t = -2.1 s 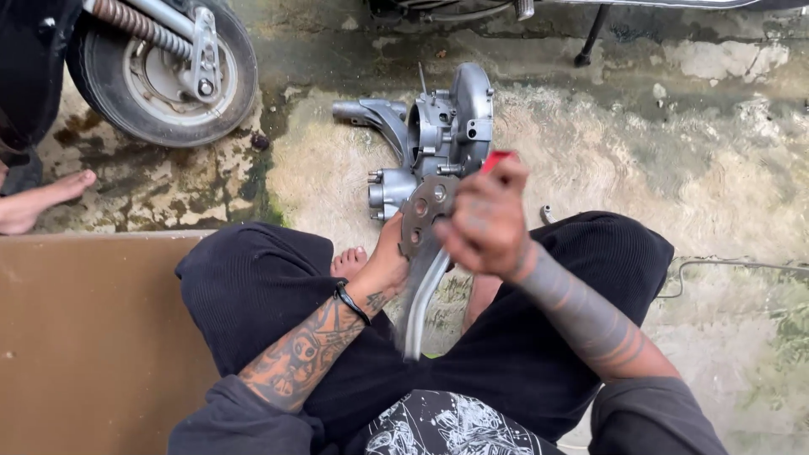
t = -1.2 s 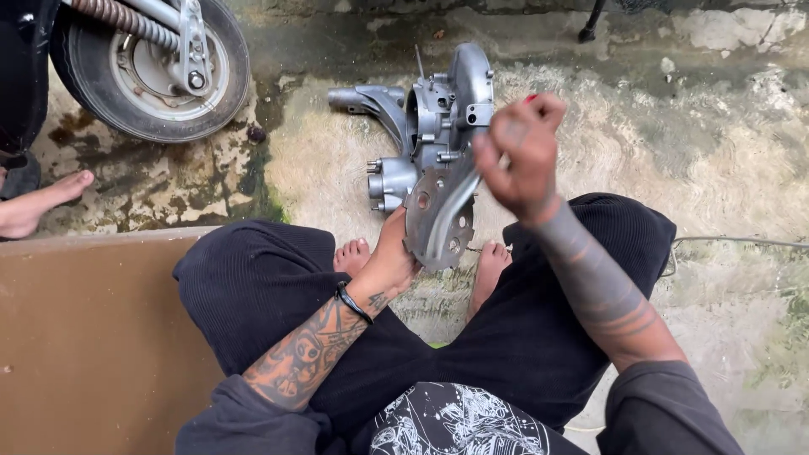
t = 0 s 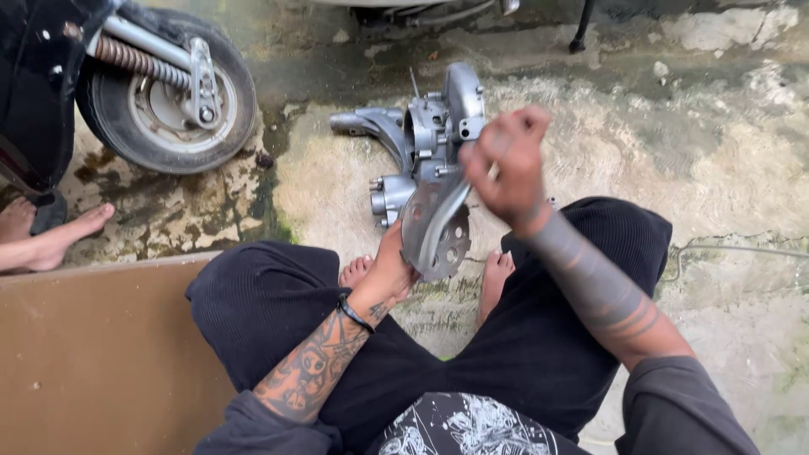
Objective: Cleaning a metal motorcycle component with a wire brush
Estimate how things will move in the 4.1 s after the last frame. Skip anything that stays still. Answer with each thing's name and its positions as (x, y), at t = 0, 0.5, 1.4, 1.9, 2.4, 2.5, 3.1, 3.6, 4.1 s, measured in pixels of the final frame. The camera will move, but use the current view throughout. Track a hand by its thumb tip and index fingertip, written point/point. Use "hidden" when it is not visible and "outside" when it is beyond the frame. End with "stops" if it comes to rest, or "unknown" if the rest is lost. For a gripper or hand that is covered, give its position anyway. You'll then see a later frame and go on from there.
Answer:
wire brush with red handle: (463, 188) (436, 271) (466, 181) (438, 262) (464, 200) (472, 180) (459, 218) (468, 187) (438, 262)
right hand: (458, 164)/(480, 178) (436, 226)/(461, 234) (459, 158)/(485, 172) (434, 216)/(465, 230) (462, 168)/(486, 187) (467, 156)/(492, 174) (455, 181)/(483, 197) (463, 163)/(487, 177) (435, 215)/(464, 229)

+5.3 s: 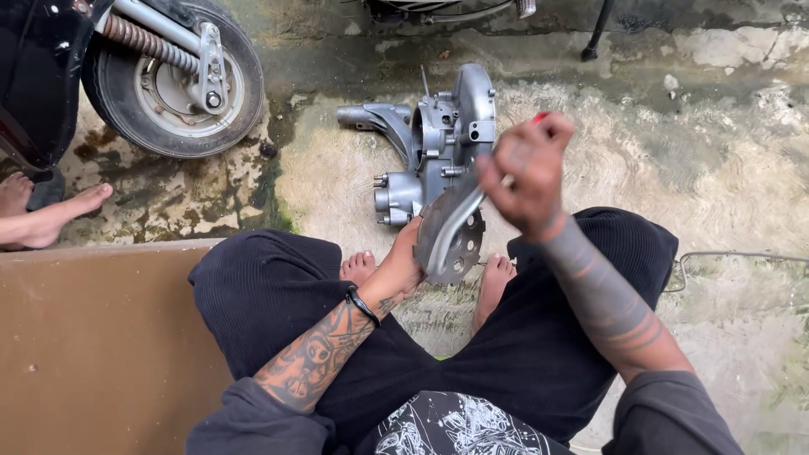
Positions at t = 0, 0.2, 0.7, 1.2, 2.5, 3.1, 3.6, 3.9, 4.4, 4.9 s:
round perforated metal clutch plate: (451, 236) (434, 222) (446, 235) (429, 218) (429, 225) (420, 218) (421, 216) (417, 209) stops
wire brush with red handle: (478, 192) (447, 253) (482, 182) (452, 226) (482, 184) (444, 268) (484, 184) (473, 206) (469, 220) (477, 203)
left hand: (435, 218)/(441, 224) (431, 214)/(438, 219) (425, 209)/(433, 215) (431, 194)/(445, 203) (416, 199)/(432, 203) (402, 194)/(420, 194) (399, 197)/(417, 194) (392, 196)/(410, 192) (385, 201)/(404, 192) (380, 201)/(399, 192)
right hand: (474, 167)/(498, 188) (446, 208)/(476, 223) (478, 157)/(502, 179) (446, 190)/(476, 206) (481, 156)/(504, 174) (442, 222)/(467, 231) (482, 156)/(503, 175) (468, 175)/(495, 193) (465, 189)/(493, 207) (475, 173)/(500, 189)

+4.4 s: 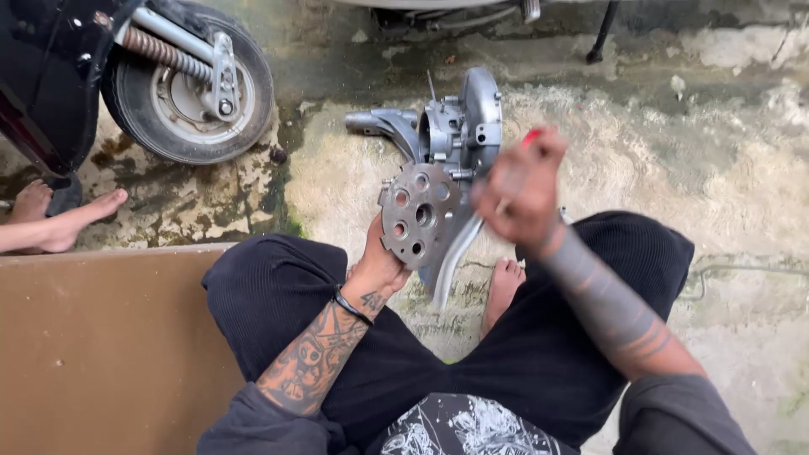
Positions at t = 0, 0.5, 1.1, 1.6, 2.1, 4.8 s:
round perforated metal clutch plate: (421, 215) (420, 211) (414, 209) (409, 202) (375, 194) (447, 303)
wire brush with red handle: (475, 221) (482, 205) (461, 248) (531, 111) (543, 129) hidden
left hand: (392, 204)/(411, 196) (387, 205)/(406, 195) (382, 207)/(400, 194) (376, 193)/(395, 176) (356, 197)/(372, 179) (450, 297)/(427, 305)
right hand: (471, 191)/(499, 209) (481, 176)/(506, 191) (466, 208)/(482, 212) (547, 81)/(555, 114) (558, 134)/(556, 151) (649, 234)/(666, 240)

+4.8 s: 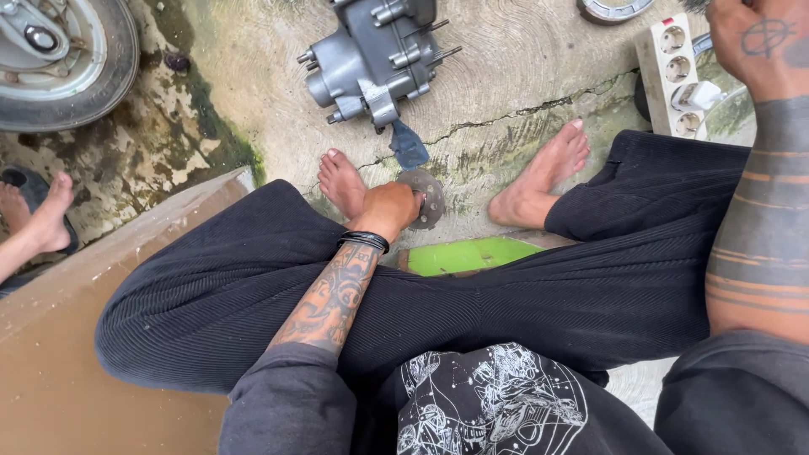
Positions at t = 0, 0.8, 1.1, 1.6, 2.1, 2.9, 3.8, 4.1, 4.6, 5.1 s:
round perforated metal clutch plate: (423, 198) (390, 177) (403, 196) (416, 184) (409, 170) (265, 209) (163, 87) (31, 81) (54, 3) outside
wire brush with red handle: hidden (483, 63) (508, 91) (525, 113) (501, 65) (453, 27) outside outside outside outside
left hand: (423, 193)/(403, 206) (375, 166)/(319, 155) (387, 205)/(390, 189) (398, 182)/(406, 174) (409, 178)/(399, 166) (271, 234)/(245, 204) (142, 183)/(69, 44) (53, 132)/outside outside outside
right hand: (728, 2)/(758, 14) (511, 83)/(500, 58) (534, 102)/(522, 80) (548, 127)/(536, 102) (536, 91)/(513, 65) (420, 160)/(462, 10) (232, 7)/outside outside (371, 68)/outside (350, 105)/outside

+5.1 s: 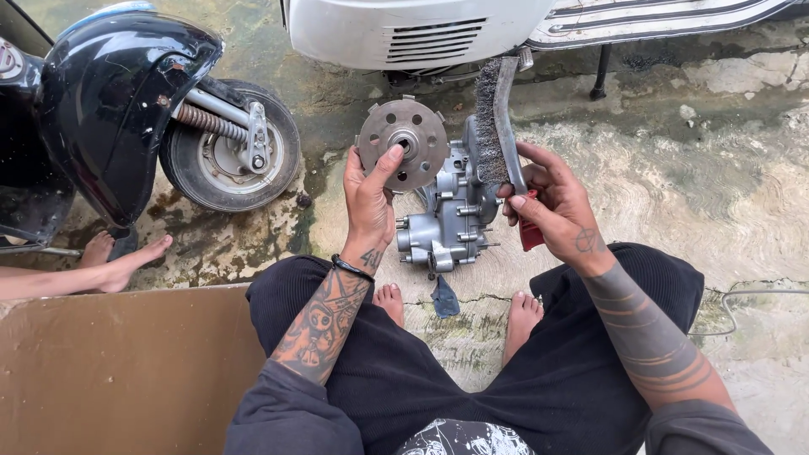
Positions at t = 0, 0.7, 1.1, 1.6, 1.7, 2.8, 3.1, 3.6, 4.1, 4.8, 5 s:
round perforated metal clutch plate: (403, 145) (378, 146) (385, 150) (343, 129) (332, 129) (392, 155) (398, 163) (374, 145) (396, 150) stops
wire brush with red handle: (507, 152) (462, 197) (456, 185) (445, 212) (480, 175) (446, 184) (445, 157) (543, 144) (488, 172) (442, 189) (440, 187)
left hand: (396, 147)/(380, 143) (384, 154)/(359, 150) (400, 168)/(371, 155) (351, 141)/(319, 129) (340, 139)/(299, 121) (397, 160)/(389, 150) (419, 166)/(410, 161) (350, 140)/(354, 134) (391, 153)/(372, 151) (415, 153)/(386, 145) (406, 157)/(379, 152)
right hand: (515, 200)/(518, 146) (480, 232)/(464, 183) (474, 218)/(459, 179) (466, 238)/(446, 202) (499, 208)/(488, 164) (455, 216)/(446, 172) (450, 193)/(451, 150) (537, 167)/(556, 127) (497, 209)/(502, 159) (451, 214)/(449, 171) (446, 219)/(444, 182)

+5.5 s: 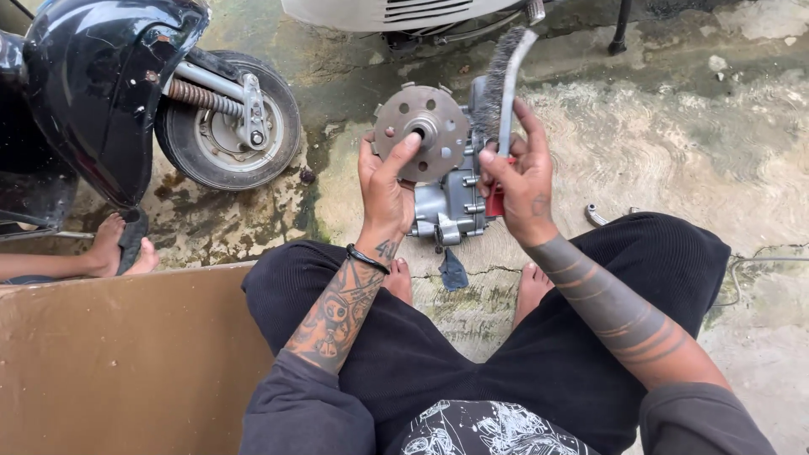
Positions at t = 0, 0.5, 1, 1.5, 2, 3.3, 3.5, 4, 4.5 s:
round perforated metal clutch plate: (421, 133) (451, 143) (460, 162) (423, 144) (432, 143) (434, 143) (417, 131) (409, 134) (441, 156)
wire brush with red handle: (501, 123) (523, 105) (541, 98) (476, 124) (494, 97) (487, 83) (571, 73) (538, 102) (511, 113)
left hand: (416, 136)/(390, 130) (442, 158)/(422, 140) (459, 172)/(445, 139) (441, 154)/(420, 134) (431, 148)/(409, 130) (430, 149)/(405, 136) (408, 143)/(382, 120) (397, 141)/(378, 120) (430, 170)/(405, 142)
right hand: (483, 154)/(518, 101) (497, 147)/(534, 86) (521, 127)/(559, 66) (489, 167)/(485, 122) (502, 118)/(510, 70) (492, 108)/(499, 55) (566, 94)/(600, 36) (522, 132)/(553, 76) (484, 162)/(529, 99)

